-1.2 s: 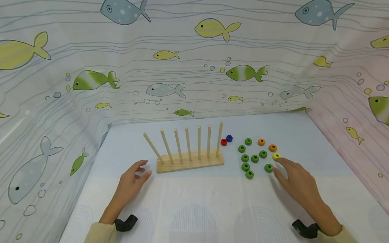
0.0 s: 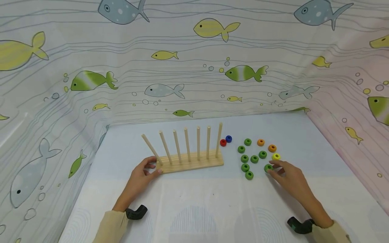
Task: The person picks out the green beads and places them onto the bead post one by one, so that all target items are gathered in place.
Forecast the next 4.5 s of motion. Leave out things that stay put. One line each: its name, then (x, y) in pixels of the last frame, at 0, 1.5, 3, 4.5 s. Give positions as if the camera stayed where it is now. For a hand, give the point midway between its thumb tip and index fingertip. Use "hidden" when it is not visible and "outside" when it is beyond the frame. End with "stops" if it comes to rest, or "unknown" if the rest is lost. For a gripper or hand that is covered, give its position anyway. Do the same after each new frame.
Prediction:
green wooden bead: (268, 168) (269, 168) (262, 160) (249, 155)
right hand: (267, 169) (267, 170) (259, 161) (246, 158)

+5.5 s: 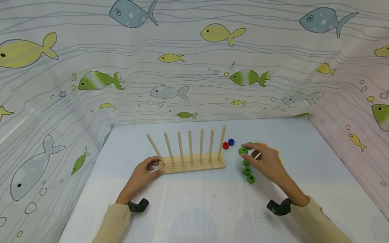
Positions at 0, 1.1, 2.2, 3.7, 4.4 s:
green wooden bead: (243, 151) (234, 142) (233, 133) (227, 124) (222, 142)
right hand: (239, 153) (230, 143) (229, 134) (224, 125) (223, 128)

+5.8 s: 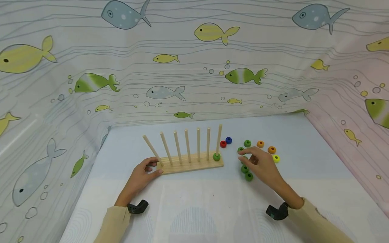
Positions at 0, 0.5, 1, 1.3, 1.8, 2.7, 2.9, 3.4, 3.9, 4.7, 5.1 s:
green wooden bead: (249, 176) (249, 176) (249, 176) (249, 176) (249, 177) (249, 178) (249, 176) (249, 174) (248, 170) (245, 165) (243, 164)
right hand: (237, 158) (241, 166) (244, 172) (246, 176) (246, 179) (244, 179) (245, 178) (246, 176) (244, 171) (241, 167) (239, 166)

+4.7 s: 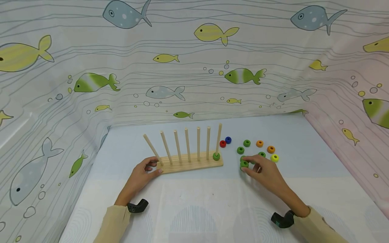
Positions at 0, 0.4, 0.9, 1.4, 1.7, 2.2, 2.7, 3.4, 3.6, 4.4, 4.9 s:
green wooden bead: (244, 164) (243, 162) (240, 162) (237, 160) (236, 160) (234, 158) (230, 157) (227, 153) (227, 152) (226, 144) (227, 141)
right hand: (240, 166) (238, 165) (236, 164) (233, 162) (231, 162) (230, 160) (226, 159) (223, 155) (222, 153) (222, 146) (223, 142)

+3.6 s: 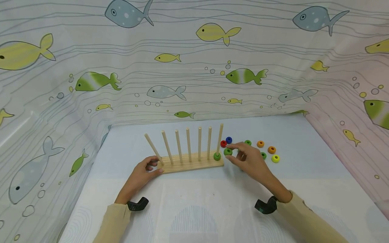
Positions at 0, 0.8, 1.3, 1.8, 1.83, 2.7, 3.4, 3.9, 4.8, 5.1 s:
green wooden bead: (228, 152) (228, 144) (228, 141) (229, 136) (229, 136) (226, 124) (223, 122) (221, 126) (217, 154) (217, 154)
right hand: (224, 153) (224, 146) (224, 143) (225, 137) (225, 137) (222, 125) (219, 123) (219, 125) (229, 136) (231, 139)

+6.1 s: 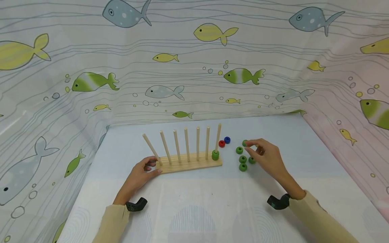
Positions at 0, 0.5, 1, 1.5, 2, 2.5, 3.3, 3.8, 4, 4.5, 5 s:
right hand: (244, 147) (248, 154) (251, 159) (251, 159) (257, 157) (257, 157) (257, 157) (256, 155) (255, 154) stops

